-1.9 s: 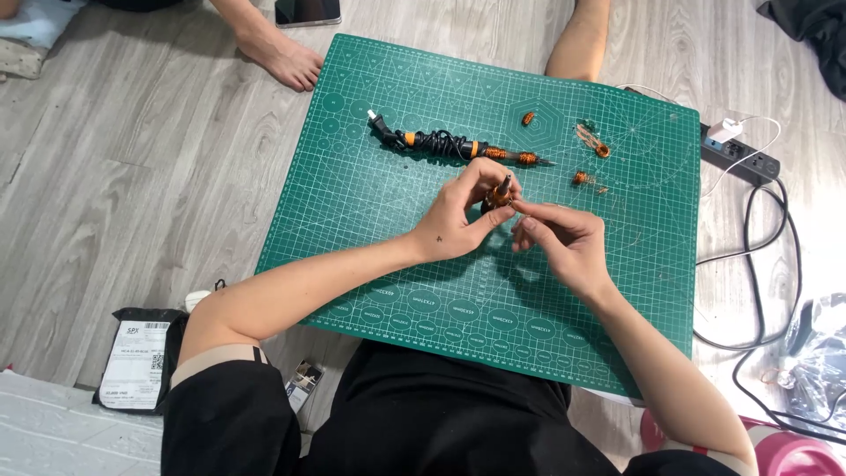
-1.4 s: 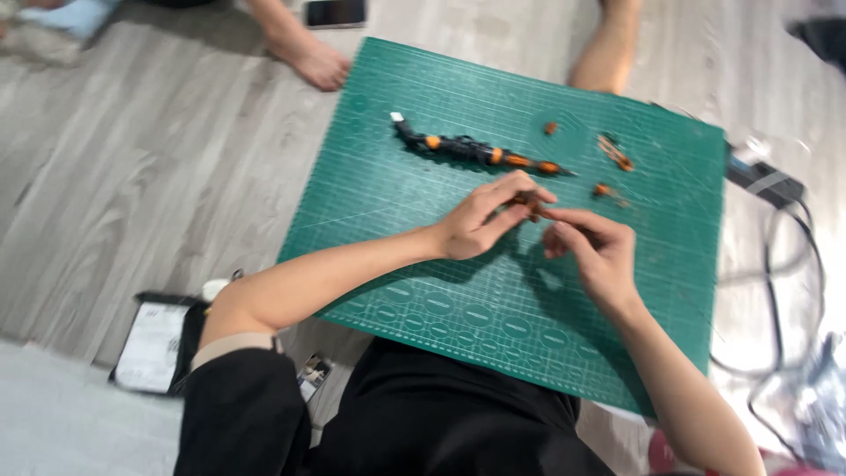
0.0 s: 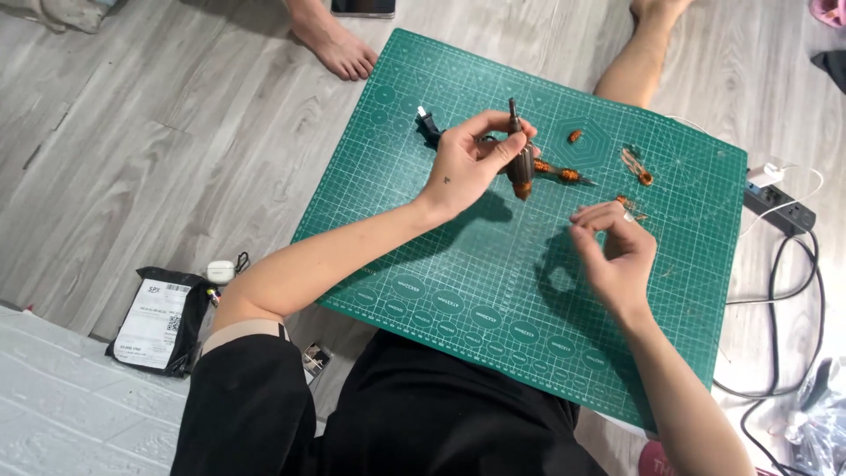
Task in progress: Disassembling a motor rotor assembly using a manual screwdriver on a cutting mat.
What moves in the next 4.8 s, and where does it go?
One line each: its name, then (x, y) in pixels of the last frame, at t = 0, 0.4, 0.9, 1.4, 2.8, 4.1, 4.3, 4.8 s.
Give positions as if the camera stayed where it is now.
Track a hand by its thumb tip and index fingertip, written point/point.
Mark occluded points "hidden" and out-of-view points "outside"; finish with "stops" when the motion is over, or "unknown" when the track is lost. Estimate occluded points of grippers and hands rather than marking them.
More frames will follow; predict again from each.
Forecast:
motor rotor with copper windings: (520, 161) (522, 156) (529, 165) (528, 193) (510, 145) (487, 113) (479, 112) (467, 99)
left hand: (527, 133)/(531, 123) (514, 115)/(523, 120) (533, 123)/(545, 123) (525, 167)/(541, 163) (518, 128)/(524, 116) (465, 80)/(476, 79) (467, 77)/(475, 75) (470, 74)/(469, 65)
right hand: (569, 224)/(577, 240) (548, 251)/(552, 252) (587, 229)/(621, 249) (570, 240)/(560, 222) (599, 228)/(634, 237) (559, 249)/(555, 242) (582, 233)/(576, 221) (634, 229)/(674, 193)

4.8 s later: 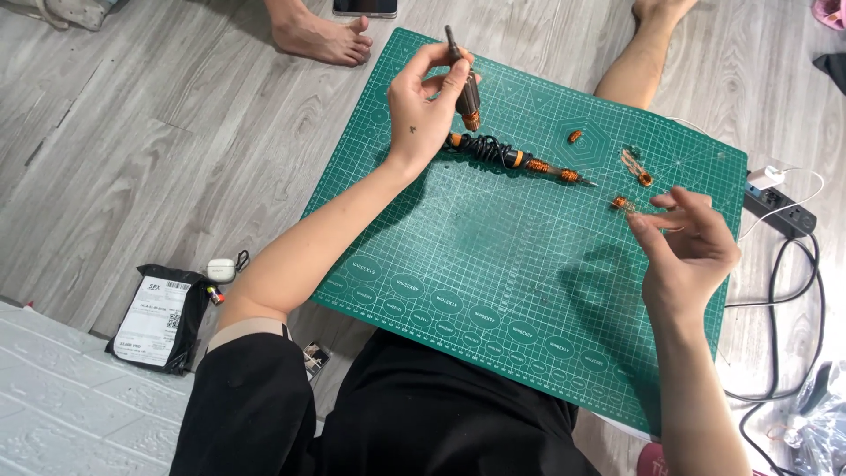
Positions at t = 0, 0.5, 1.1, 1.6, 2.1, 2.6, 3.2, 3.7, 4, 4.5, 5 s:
motor rotor with copper windings: (467, 93) (456, 79) (463, 79) (493, 103) (505, 132) (503, 123) (503, 142) (527, 237) (533, 211) (530, 201) (525, 186)
left hand: (470, 68)/(469, 59) (434, 50)/(442, 45) (437, 47)/(449, 49) (463, 62)/(473, 66) (490, 86)/(502, 92) (493, 82)/(502, 85) (499, 105)/(511, 106) (545, 217)/(559, 212) (543, 182)/(556, 177) (537, 173)/(552, 166) (538, 168)/(547, 160)
right hand: (633, 223)/(673, 188) (577, 265)/(607, 198) (565, 238)/(565, 226) (566, 245)/(557, 242) (612, 230)/(605, 222) (604, 223)/(601, 211) (602, 248)/(571, 221) (543, 250)/(557, 235) (537, 258)/(539, 235) (533, 250)/(536, 227) (543, 246)/(537, 240)

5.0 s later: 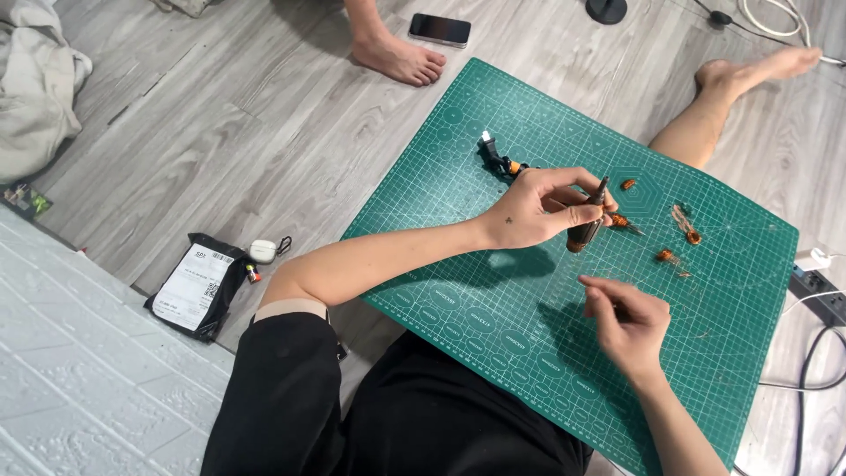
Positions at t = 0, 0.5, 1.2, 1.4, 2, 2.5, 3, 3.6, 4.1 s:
motor rotor with copper windings: (586, 226) (544, 163) (558, 238) (562, 248) (579, 253) (581, 269) (577, 286) (575, 276) (572, 295)
left hand: (602, 211)/(611, 205) (562, 138)/(560, 133) (585, 223)/(587, 220) (589, 235)/(596, 230) (589, 263)/(601, 253) (600, 281)/(608, 264) (587, 305)/(605, 285) (590, 289)/(598, 274) (581, 307)/(598, 285)
right hand: (587, 285)/(583, 279) (741, 278)/(736, 317) (745, 274)/(742, 272) (716, 278)/(749, 252) (591, 297)/(618, 257) (610, 284)/(607, 278) (626, 287)/(623, 287) (606, 301)/(604, 290) (613, 302)/(613, 293)

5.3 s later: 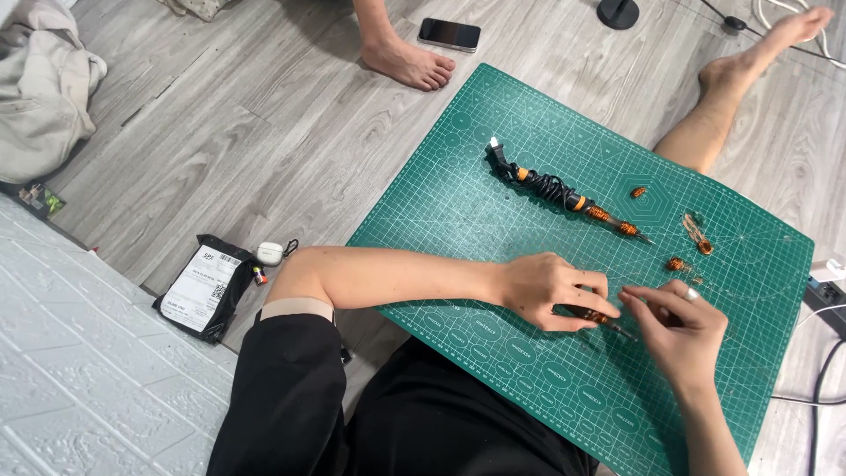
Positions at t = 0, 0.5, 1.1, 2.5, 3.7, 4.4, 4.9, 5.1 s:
motor rotor with copper windings: (582, 312) (580, 290) (583, 270) (584, 275) (581, 298) (581, 308) (589, 281) (595, 284)
left hand: (588, 320)/(613, 317) (590, 301)/(600, 289) (600, 287)/(609, 266) (609, 290)/(612, 272) (598, 303)/(596, 291) (595, 324)/(603, 308) (606, 287)/(621, 280) (616, 297)/(630, 283)
right hand: (625, 299)/(628, 290) (627, 294)/(622, 296) (614, 298)/(614, 293) (608, 298)/(606, 298) (611, 311)/(613, 310) (606, 302)/(613, 298) (605, 302)/(617, 295) (616, 300)/(625, 297)

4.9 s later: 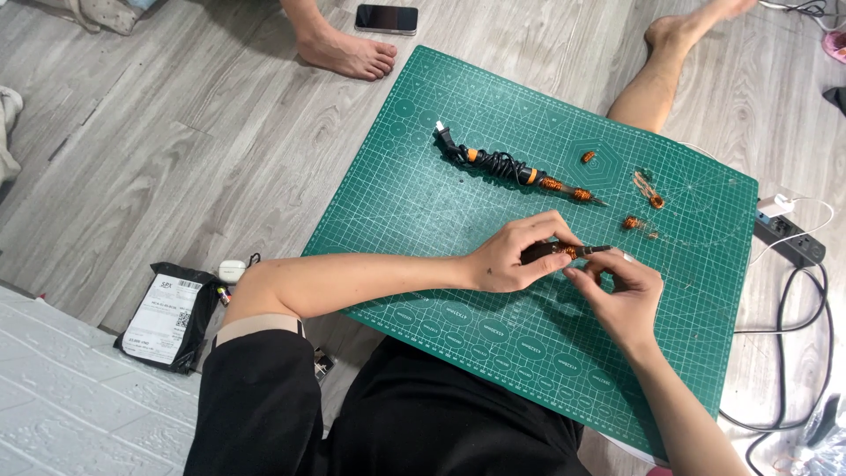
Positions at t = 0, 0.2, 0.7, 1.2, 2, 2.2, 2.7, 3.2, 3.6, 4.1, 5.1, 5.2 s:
motor rotor with copper windings: (547, 253) (552, 255) (549, 259) (546, 257) (541, 258) (548, 259) (553, 228) (558, 233) (551, 218) (548, 202) (541, 200) (539, 200)
left hand: (563, 256)/(578, 247) (573, 265)/(585, 250) (572, 262)/(590, 256) (570, 273)/(578, 265) (565, 248)/(569, 240) (558, 251)/(567, 239) (558, 200)/(566, 196) (566, 218)/(575, 206) (561, 200)/(568, 191) (553, 182)/(551, 175) (544, 168)/(537, 175) (546, 171)/(538, 175)
right hand: (567, 271)/(577, 262) (576, 267)/(585, 263) (578, 274)/(589, 266) (571, 276)/(581, 269) (563, 281)/(579, 281) (569, 276)/(573, 277) (556, 280)/(567, 268) (568, 271)/(578, 247) (599, 262)/(614, 242) (570, 269)/(589, 222) (593, 250)/(591, 252) (607, 243)/(606, 252)

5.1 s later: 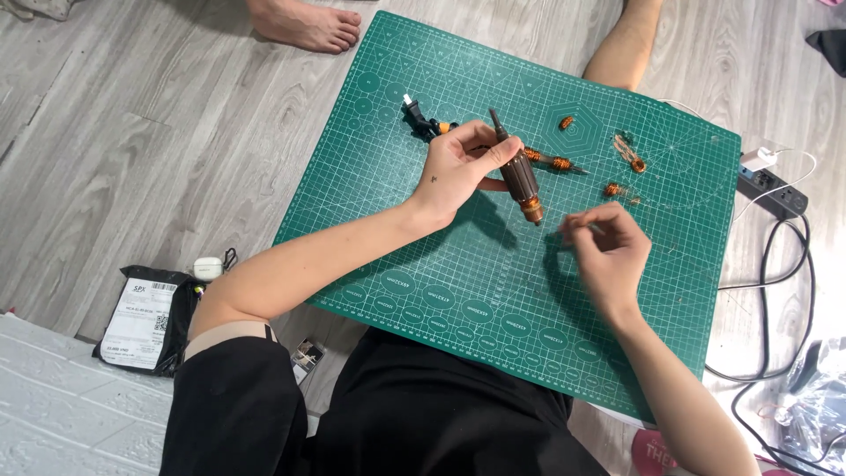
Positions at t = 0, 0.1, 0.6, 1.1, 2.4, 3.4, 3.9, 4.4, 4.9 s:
motor rotor with copper windings: (518, 175) (516, 175) (521, 166) (505, 149) (497, 134) (480, 107) (483, 123) (469, 92) (470, 118)
left hand: (519, 140)/(513, 148) (521, 143)/(514, 148) (515, 128)/(505, 144) (512, 125)/(503, 126) (479, 95)/(471, 113) (456, 78)/(457, 91) (475, 85)/(465, 99) (447, 63)/(444, 79) (484, 92)/(469, 86)
right hand: (576, 223)/(573, 226) (590, 215)/(589, 225) (547, 245)/(553, 245) (594, 244)/(600, 242) (549, 246)/(569, 247) (579, 280)/(599, 271) (635, 223)/(650, 228) (581, 241)/(596, 246) (657, 222)/(666, 240)

